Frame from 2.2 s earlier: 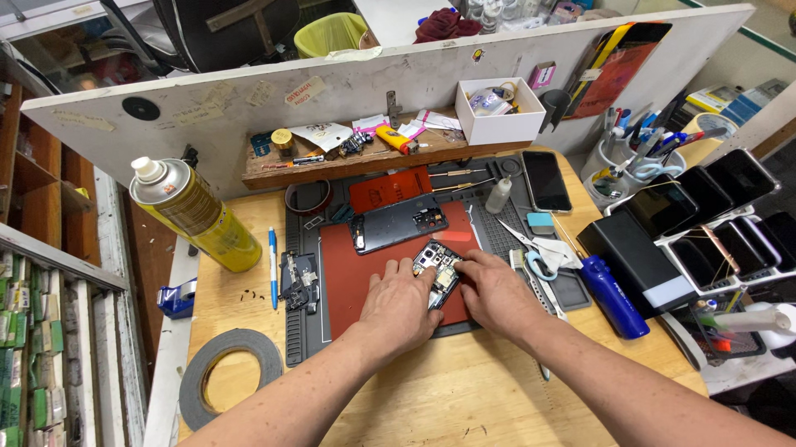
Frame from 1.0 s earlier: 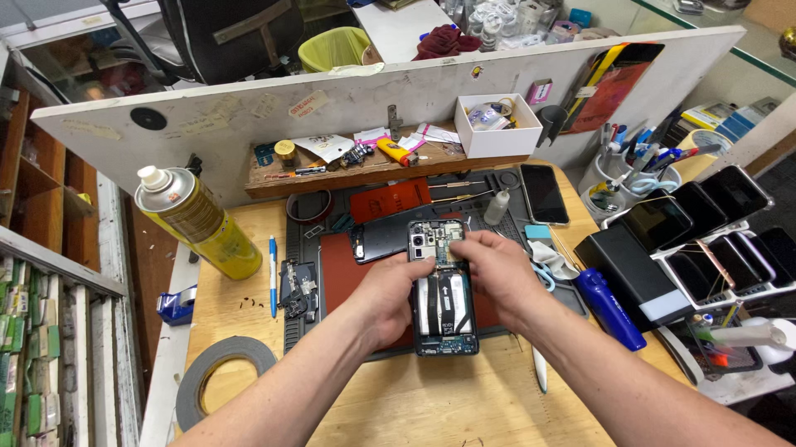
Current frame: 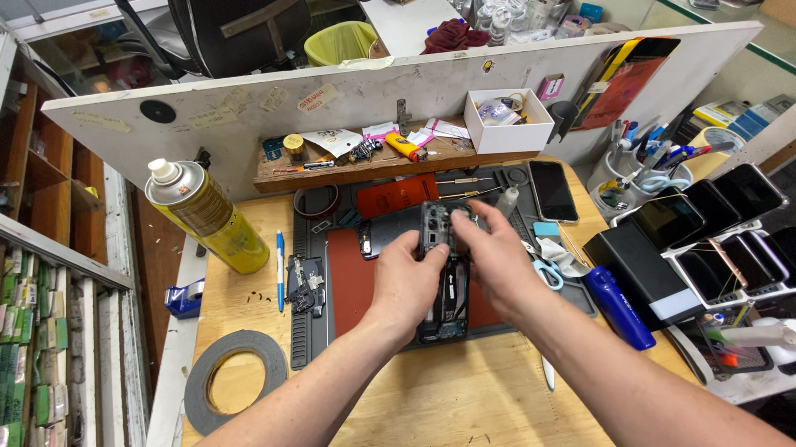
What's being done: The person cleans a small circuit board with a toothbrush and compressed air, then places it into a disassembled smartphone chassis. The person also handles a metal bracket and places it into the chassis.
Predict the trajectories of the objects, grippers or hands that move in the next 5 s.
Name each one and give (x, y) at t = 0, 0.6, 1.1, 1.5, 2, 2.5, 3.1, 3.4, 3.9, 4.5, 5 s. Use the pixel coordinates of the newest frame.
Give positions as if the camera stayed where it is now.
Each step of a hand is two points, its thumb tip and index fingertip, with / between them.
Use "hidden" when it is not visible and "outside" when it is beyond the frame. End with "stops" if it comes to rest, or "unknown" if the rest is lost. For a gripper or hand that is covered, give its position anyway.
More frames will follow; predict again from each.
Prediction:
disassembled smartphone chassis: (444, 271) (455, 249) (511, 259) (509, 257) (490, 272) (447, 289) (451, 291) (448, 296) (444, 295) (452, 289) (443, 290)
left hand: (444, 248)/(444, 252) (444, 214)/(470, 243) (487, 246)/(474, 218) (494, 245)/(459, 195) (463, 231)/(456, 252) (432, 277)/(447, 267) (445, 282)/(447, 275) (450, 285)/(449, 275) (447, 284)/(430, 270) (382, 265)/(385, 254) (340, 288)/(349, 283)
right hand: (453, 217)/(455, 205) (452, 258)/(447, 207) (523, 229)/(482, 225) (524, 229)/(477, 216) (476, 254)/(460, 246) (446, 272)/(469, 235) (461, 283)/(463, 256) (458, 284)/(452, 265) (456, 277)/(456, 272) (470, 277)/(476, 281) (463, 282)/(464, 287)

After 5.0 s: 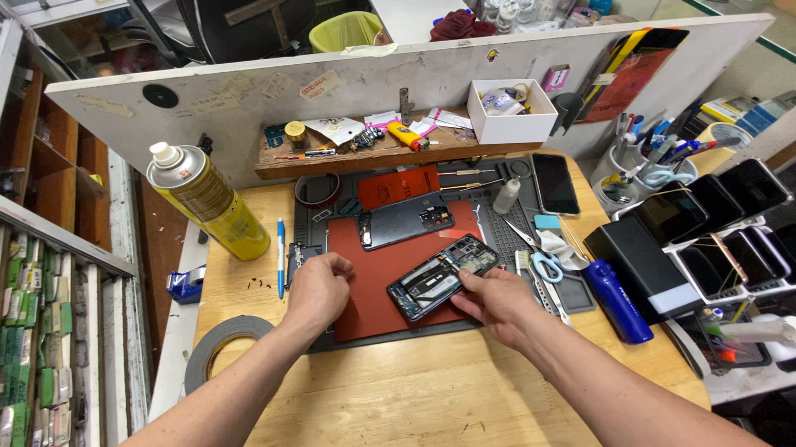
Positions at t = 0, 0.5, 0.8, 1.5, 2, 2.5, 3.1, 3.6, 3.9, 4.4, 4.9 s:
left hand: (341, 273)/(350, 269) (435, 316)/(428, 272) (416, 310)/(429, 270) (417, 316)/(439, 278) (418, 316)/(439, 277) (419, 315)/(440, 273) (418, 314)/(439, 274) (417, 314)/(437, 273) (418, 317)/(428, 269) stops
right hand: (463, 270)/(464, 276) (468, 273)/(472, 261) (463, 285)/(462, 263) (460, 297)/(448, 275) (457, 298)/(447, 277) (459, 297)/(446, 272) (457, 297)/(448, 275) (455, 301)/(446, 270) (454, 300)/(447, 266) stops

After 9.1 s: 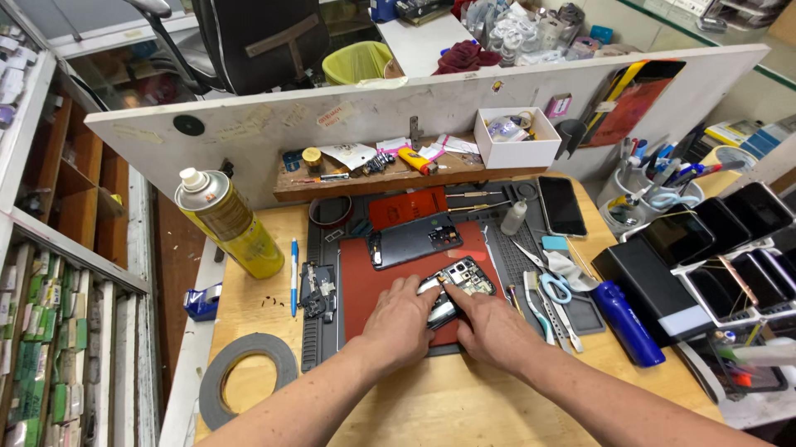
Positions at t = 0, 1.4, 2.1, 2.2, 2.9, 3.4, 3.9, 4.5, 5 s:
disassembled smartphone chassis: (445, 296) (440, 301) (444, 301) (446, 299) (439, 295) (437, 297) (440, 294) (433, 279) (433, 278)
left hand: (428, 335)/(437, 290) (412, 348)/(389, 297) (411, 314)/(394, 292) (416, 290)/(407, 279) (439, 333)/(454, 311) (437, 342)/(444, 315) (432, 323)/(441, 308) (419, 309)/(442, 291) (419, 309)/(442, 288)
right hand: (466, 325)/(453, 284) (463, 323)/(451, 284) (470, 324)/(461, 292) (470, 325)/(465, 296) (482, 316)/(477, 302) (477, 323)/(468, 301) (480, 313)/(480, 291) (476, 315)/(465, 287) (475, 320)/(456, 286)

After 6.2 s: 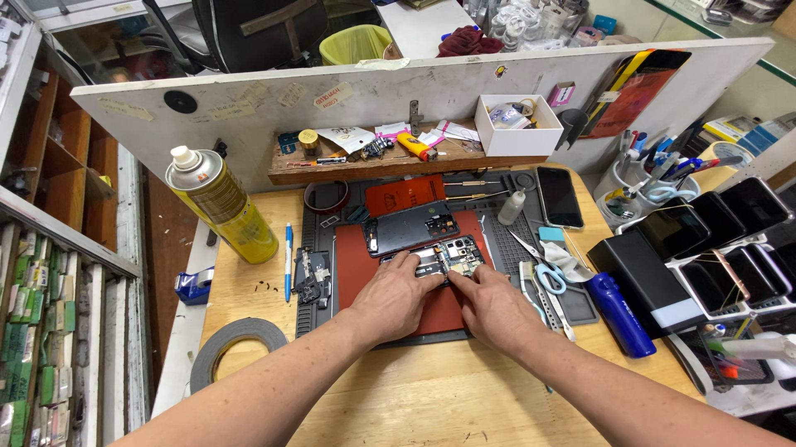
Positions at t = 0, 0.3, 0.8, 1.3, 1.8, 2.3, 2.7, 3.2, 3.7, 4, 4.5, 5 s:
left hand: (422, 295)/(440, 276) (418, 299)/(441, 276) (422, 295)/(440, 273) (441, 292)/(438, 250) (443, 292)/(442, 252) (441, 290)/(441, 252) (438, 287)/(442, 250) (440, 289)/(441, 252) (441, 290)/(443, 250) (439, 290)/(442, 251) (435, 292)/(423, 256) (443, 305)/(417, 264)
right hand: (468, 305)/(453, 271) (465, 299)/(452, 275) (462, 295)/(454, 271) (465, 301)/(474, 293) (465, 300)/(474, 294) (465, 300)/(474, 292) (464, 299)/(471, 291) (465, 299)/(474, 291) (464, 300)/(474, 292) (465, 300)/(473, 292) (464, 299)/(474, 290) (466, 311)/(473, 300)

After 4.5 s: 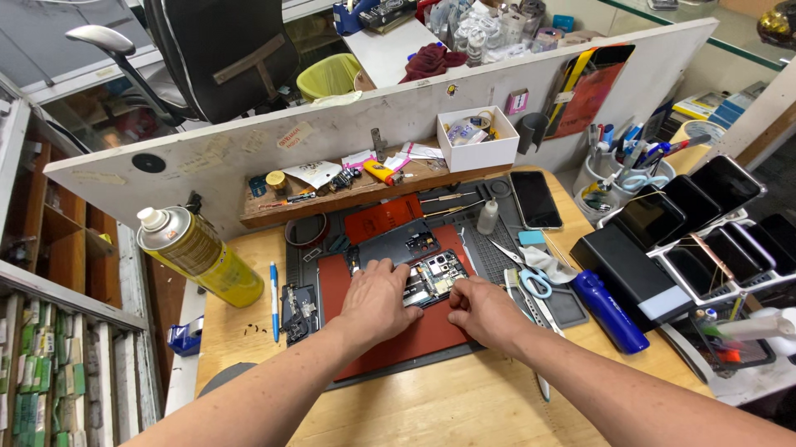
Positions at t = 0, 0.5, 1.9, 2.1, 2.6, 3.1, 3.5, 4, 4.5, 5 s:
disassembled smartphone chassis: (420, 283) (424, 292) (408, 301) (413, 305) stops
small black and metal bracket: (298, 319) (298, 319) (298, 319) (298, 319) (298, 309) (273, 303) (289, 303) (377, 282) (406, 319) (412, 327)
left hand: (419, 315)/(404, 280) (429, 328)/(400, 288) (424, 334)/(397, 298) (371, 303)/(360, 286) (302, 327)/(286, 312) (267, 314)/(267, 300) (283, 305)/(283, 297) (372, 290)/(373, 285) (394, 320)/(398, 314) (407, 346)/(409, 336)
right hand: (450, 318)/(459, 307) (453, 330)/(459, 317) (454, 335)/(460, 319) (458, 335)/(463, 318) (452, 334)/(457, 317) (456, 332)/(461, 319) (449, 315)/(454, 311) (389, 265)/(386, 280) (409, 315)/(407, 298) (417, 316)/(415, 311)

